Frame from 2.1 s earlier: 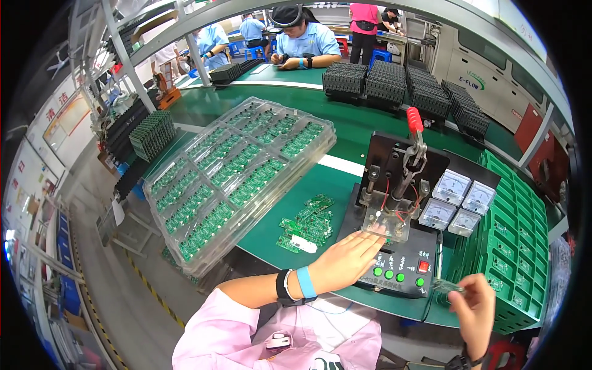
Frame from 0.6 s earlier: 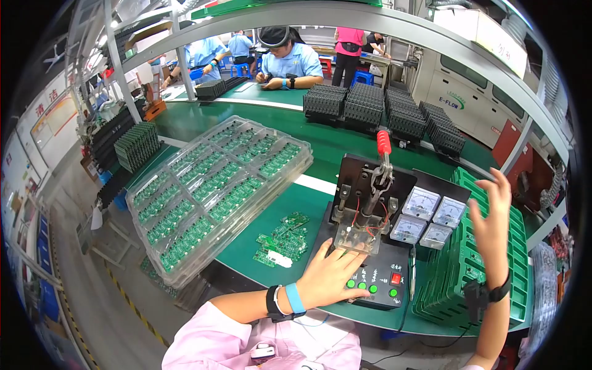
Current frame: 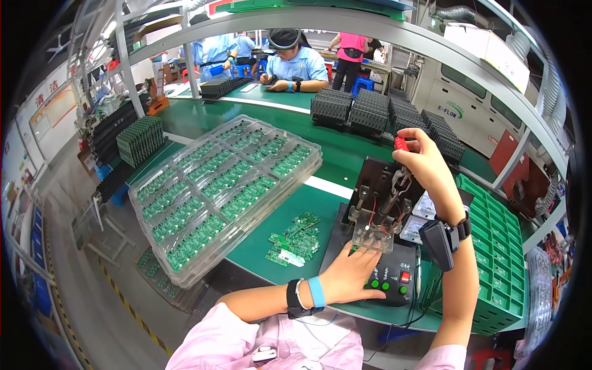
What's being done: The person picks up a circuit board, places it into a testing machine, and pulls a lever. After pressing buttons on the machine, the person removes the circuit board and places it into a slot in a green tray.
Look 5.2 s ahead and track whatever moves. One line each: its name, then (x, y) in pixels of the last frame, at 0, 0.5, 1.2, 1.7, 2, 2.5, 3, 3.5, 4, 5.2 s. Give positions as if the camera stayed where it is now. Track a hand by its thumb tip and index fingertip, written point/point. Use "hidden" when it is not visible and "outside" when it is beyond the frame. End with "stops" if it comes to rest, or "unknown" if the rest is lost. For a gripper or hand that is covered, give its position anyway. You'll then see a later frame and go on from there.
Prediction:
small green circuit board: (367, 249) (365, 251) (364, 251) (364, 251) (364, 251) (364, 251) (368, 255) (509, 216) hidden hidden
small green circuit board: hidden hidden hidden hidden hidden hidden (302, 248) (322, 242) (362, 253) (360, 252)
left hand: (380, 296)/(379, 249) (384, 300)/(378, 253) (329, 280)/(332, 258) (331, 276)/(344, 234) (323, 280)/(343, 240) (281, 242)/(285, 229) (298, 255)/(305, 250) (307, 242)/(323, 236) (351, 269)/(366, 257) (323, 275)/(330, 259)
right hand: (396, 154)/(397, 137) (396, 156)/(396, 137) (378, 303)/(383, 294) (361, 307)/(364, 292) (354, 287)/(357, 278) (406, 242)/(405, 232) (373, 259)/(379, 253) (513, 217)/(516, 214) (509, 199)/(508, 193) (360, 309)/(363, 291)

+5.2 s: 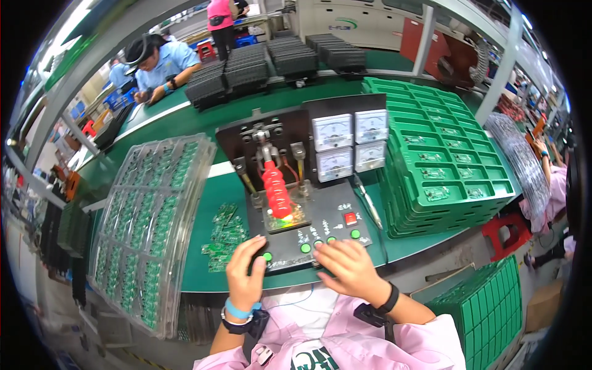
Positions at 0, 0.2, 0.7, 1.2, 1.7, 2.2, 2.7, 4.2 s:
small green circuit board: (287, 219) (287, 219) (287, 219) (287, 219) (285, 221) (332, 211) (436, 98) hidden
small green circuit board: hidden hidden hidden hidden (216, 224) (285, 219) (281, 220) (286, 219)
left hand: (266, 260)/(263, 241) (260, 252)/(246, 226) (266, 260)/(261, 215) (218, 239)/(211, 227) (215, 234)/(213, 227) (282, 235)/(289, 218) (305, 250)/(293, 221) (268, 260)/(253, 228)
right hand: (326, 270)/(316, 254) (323, 269)/(314, 253) (314, 264)/(312, 253) (319, 163)/(314, 142) (295, 220)/(299, 203) (338, 222)/(344, 210) (447, 98)/(440, 89) (323, 267)/(315, 252)

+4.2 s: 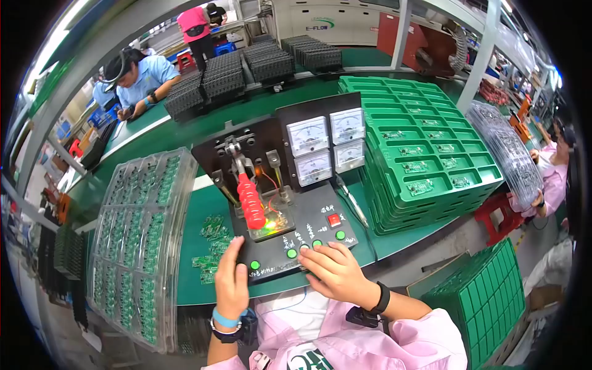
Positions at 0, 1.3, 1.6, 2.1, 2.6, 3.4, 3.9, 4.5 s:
small green circuit board: (269, 226) (269, 226) (269, 228) (291, 214) (377, 197) hidden hidden hidden
small green circuit board: hidden hidden (220, 218) (268, 230) (273, 225) stops
left hand: (256, 267)/(239, 238) (213, 233)/(208, 224) (219, 224)/(216, 217) (260, 250)/(267, 238) (296, 257)/(279, 225) (255, 192)/(223, 136) (277, 281)/(257, 248) (259, 264)/(236, 229)
right hand: (313, 270)/(302, 256) (276, 145)/(266, 123) (295, 222)/(291, 214) (292, 214)/(296, 202) (388, 206)/(392, 190) (419, 74)/(424, 63) (355, 265)/(336, 242) (314, 271)/(301, 257)

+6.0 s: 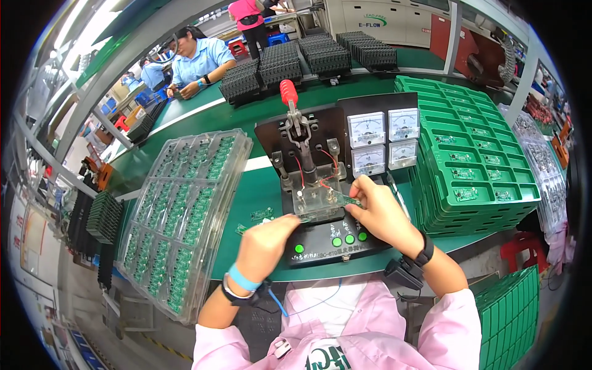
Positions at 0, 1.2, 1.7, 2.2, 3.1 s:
red-handled clamp lever: (289, 92) (295, 165) (303, 185) (303, 185) (293, 90)
small green circuit board: (346, 200) (440, 123) hidden hidden hidden
small green circuit board: (302, 220) (320, 213) stops
left hand: (285, 230)/(292, 220) (333, 215)/(317, 156) (314, 266)/(298, 233) (296, 259)/(277, 218) (279, 238)/(267, 206)
right hand: (347, 206)/(354, 197) (437, 144)/(435, 128) (434, 160)/(434, 134) (352, 269)/(344, 251) (323, 132)/(313, 97)

